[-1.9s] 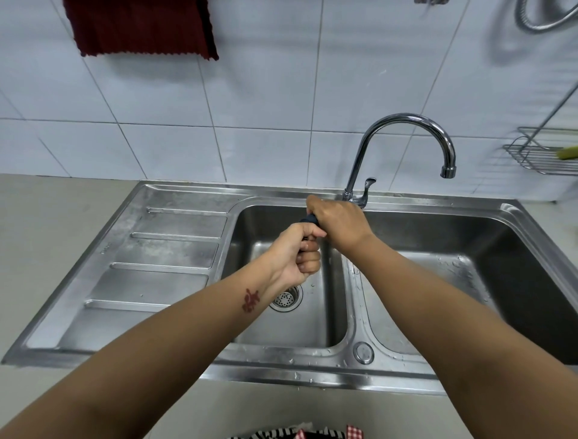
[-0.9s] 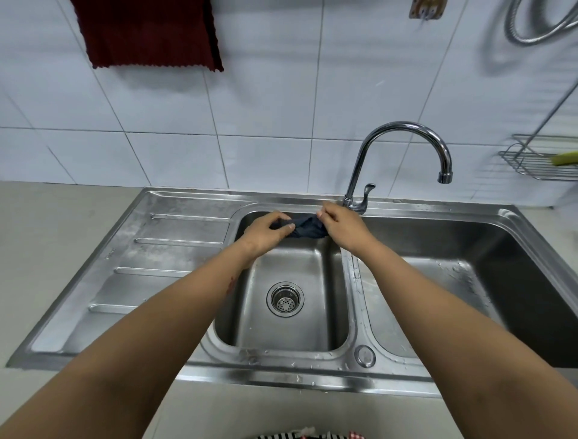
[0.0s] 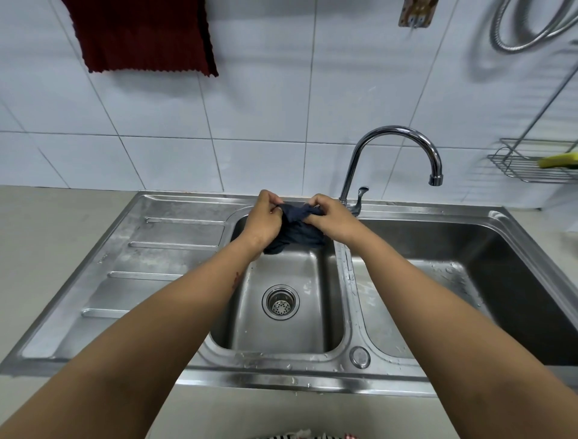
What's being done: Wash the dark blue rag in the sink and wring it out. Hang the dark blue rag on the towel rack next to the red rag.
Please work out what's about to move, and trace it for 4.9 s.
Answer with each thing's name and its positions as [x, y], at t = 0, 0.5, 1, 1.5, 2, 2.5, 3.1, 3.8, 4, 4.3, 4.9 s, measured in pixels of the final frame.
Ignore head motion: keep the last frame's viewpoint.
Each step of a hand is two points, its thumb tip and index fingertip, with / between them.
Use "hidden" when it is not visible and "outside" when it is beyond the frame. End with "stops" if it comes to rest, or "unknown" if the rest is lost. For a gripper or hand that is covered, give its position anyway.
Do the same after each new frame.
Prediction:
dark blue rag: [295, 228] [295, 223] [297, 227] [272, 223] [278, 221] [292, 236] [294, 223] [290, 242] [306, 229] [291, 232] [267, 205]
left hand: [275, 209]/[283, 203] [288, 198]/[290, 197] [282, 187]/[276, 190] [258, 169]/[252, 173] [240, 176]/[233, 182] [235, 193]/[240, 195] [233, 177]/[224, 182] [224, 190]/[212, 200] [222, 172]/[215, 181] [221, 189]/[212, 196] [195, 142]/[191, 153]
right hand: [301, 219]/[305, 214] [311, 202]/[309, 210] [298, 206]/[312, 209] [314, 230]/[321, 232] [342, 223]/[337, 222] [365, 194]/[355, 192] [361, 196]/[358, 198] [378, 203]/[373, 204] [393, 186]/[387, 181] [375, 203]/[370, 204] [346, 167]/[340, 170]

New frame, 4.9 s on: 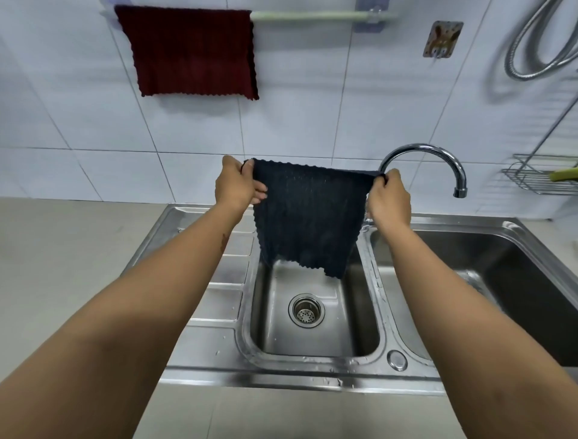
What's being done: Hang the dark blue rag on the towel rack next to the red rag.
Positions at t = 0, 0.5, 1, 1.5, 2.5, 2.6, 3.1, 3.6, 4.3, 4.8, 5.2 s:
dark blue rag: [312, 215] [300, 151] [301, 57] [303, 48] [308, 56] [307, 56] [304, 56] [303, 52] stops
left hand: [247, 159]/[245, 169] [244, 87]/[242, 95] outside outside [276, 6]/[264, 9] [273, 6]/[263, 12] [269, 8]/[261, 6] [266, 9]/[258, 6] [269, 79]/[255, 92] [265, 67]/[265, 77] [258, 73]/[262, 75]
right hand: [384, 181]/[377, 184] [374, 117]/[366, 115] [385, 1]/outside outside outside/[354, 1] outside/[353, 0] outside/[355, 1] outside/[358, 8] [339, 71]/[362, 63] [337, 76]/[347, 79] [351, 66]/[361, 74]

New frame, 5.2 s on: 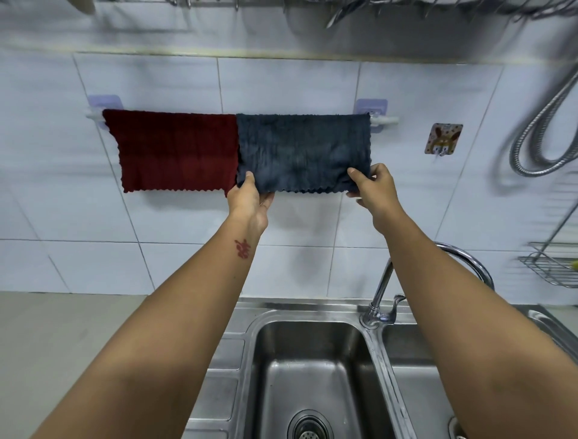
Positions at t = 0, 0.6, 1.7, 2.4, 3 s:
left hand: [253, 173]/[257, 173] [242, 169]/[241, 172] [225, 180]/[227, 188] [232, 182]/[231, 194] [231, 186]/[232, 193]
right hand: [353, 167]/[365, 176] [358, 165]/[360, 171] [368, 180]/[374, 190] [369, 182]/[370, 190] [367, 186]/[365, 194]

